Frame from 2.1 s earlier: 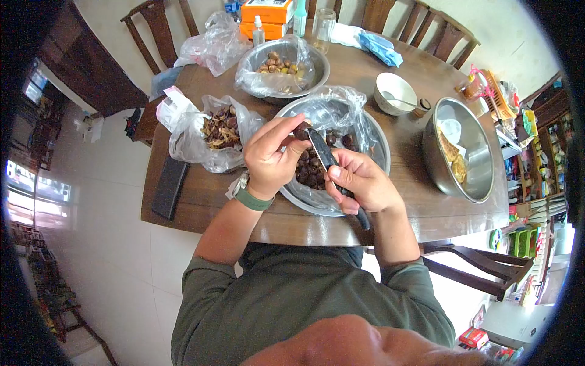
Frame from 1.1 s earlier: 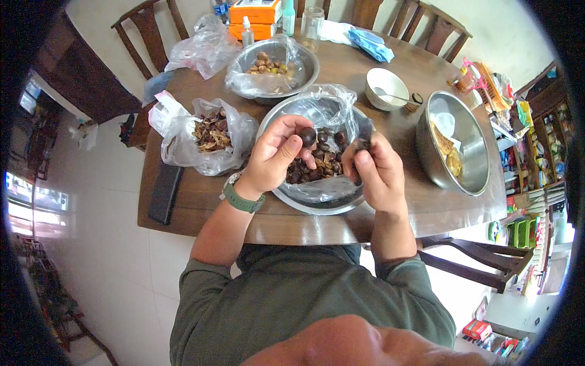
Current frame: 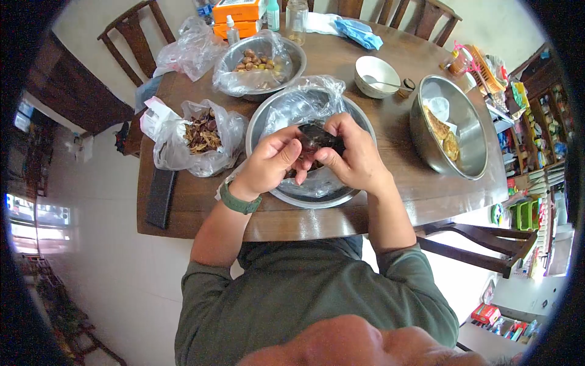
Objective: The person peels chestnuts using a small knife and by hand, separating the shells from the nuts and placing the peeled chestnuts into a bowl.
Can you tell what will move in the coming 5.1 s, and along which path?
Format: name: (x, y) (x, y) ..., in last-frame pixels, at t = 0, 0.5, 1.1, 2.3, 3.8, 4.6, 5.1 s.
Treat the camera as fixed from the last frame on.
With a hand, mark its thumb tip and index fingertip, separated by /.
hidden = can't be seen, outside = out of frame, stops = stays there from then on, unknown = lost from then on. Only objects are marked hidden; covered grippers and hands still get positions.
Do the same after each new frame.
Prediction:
small black knife: (328, 140) (320, 139) (318, 141) (315, 138) (313, 144) (321, 142) (314, 139)
left hand: (294, 143)/(312, 140) (289, 138)/(308, 151) (290, 134)/(313, 143) (299, 141)/(306, 132) (300, 156)/(306, 142) (303, 154)/(306, 133) (302, 148)/(308, 135)
right hand: (313, 153)/(329, 132) (322, 142)/(321, 135) (304, 159)/(321, 138) (305, 151)/(314, 145) (303, 157)/(305, 153) (301, 159)/(312, 142) (299, 154)/(312, 145)

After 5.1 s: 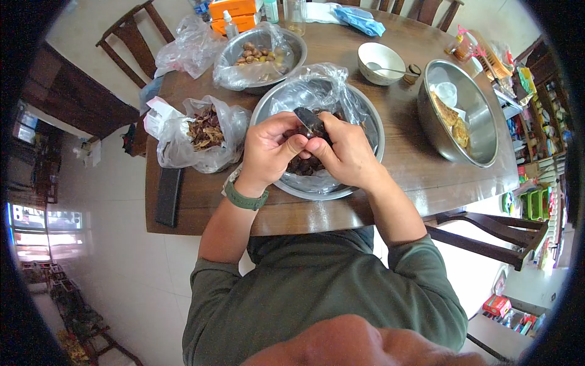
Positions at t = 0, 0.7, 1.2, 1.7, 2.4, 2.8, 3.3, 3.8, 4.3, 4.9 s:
small black knife: (317, 129) (318, 124) (330, 125) (329, 126) (316, 127) (312, 128) (326, 125) (341, 117) (336, 117) (318, 130)
dark brown chestnut: (303, 133) (301, 130) (304, 124) (310, 131) (304, 132) (300, 133) (310, 129) (312, 125) (298, 121) (302, 133)
left hand: (304, 139)/(310, 125) (309, 133)/(307, 121) (301, 132)/(304, 111) (297, 128)/(310, 121) (296, 126)/(309, 119) (295, 126)/(307, 118) (297, 125)/(307, 118) (310, 130)/(308, 110) (282, 113)/(302, 107) (289, 120)/(305, 118)
right hand: (302, 145)/(315, 135) (304, 138)/(315, 135) (308, 142)/(324, 124) (312, 142)/(327, 123) (302, 141)/(320, 132) (298, 141)/(316, 132) (307, 144)/(323, 126) (318, 131)/(320, 119) (317, 133)/(326, 124) (302, 146)/(315, 133)

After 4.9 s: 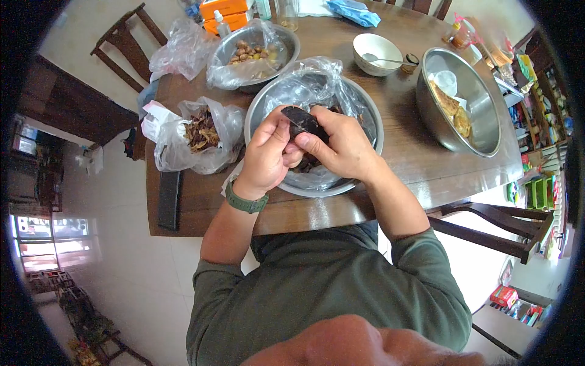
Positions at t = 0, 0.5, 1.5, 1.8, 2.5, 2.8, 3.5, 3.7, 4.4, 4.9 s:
left hand: (281, 117)/(298, 115) (282, 119)/(298, 115) (290, 124)/(295, 116) (291, 122)/(292, 116) (276, 117)/(288, 109) (280, 118)/(295, 109) (292, 138)/(303, 124) (293, 134)/(304, 123) (296, 148)/(299, 122) (299, 145)/(303, 128)

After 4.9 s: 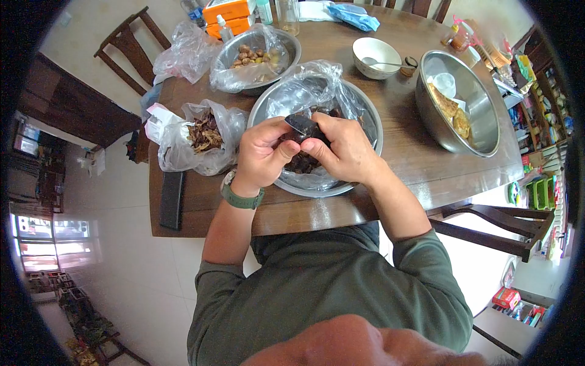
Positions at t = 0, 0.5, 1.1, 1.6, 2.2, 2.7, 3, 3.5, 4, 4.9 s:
small black knife: (312, 130) (313, 126) (315, 124) (316, 119) (314, 122) (315, 121) (313, 122) stops
dark brown chestnut: (297, 135) (300, 131) (300, 128) (300, 122) (299, 126) stops
left hand: (300, 144)/(304, 129) (292, 135)/(306, 128) (293, 126)/(303, 111) (292, 125)/(299, 110) (296, 130)/(304, 122) (293, 132)/(305, 127) (293, 134)/(304, 126) (298, 136)/(304, 130) (300, 143)/(304, 121) (300, 138)/(304, 121)
right hand: (300, 147)/(315, 136) (299, 141)/(314, 133) (297, 140)/(316, 124) (300, 134)/(323, 122) (302, 138)/(320, 125) (300, 137)/(321, 126) (300, 138)/(319, 128) (301, 139)/(318, 131) (301, 142)/(314, 131) (301, 137)/(313, 135)

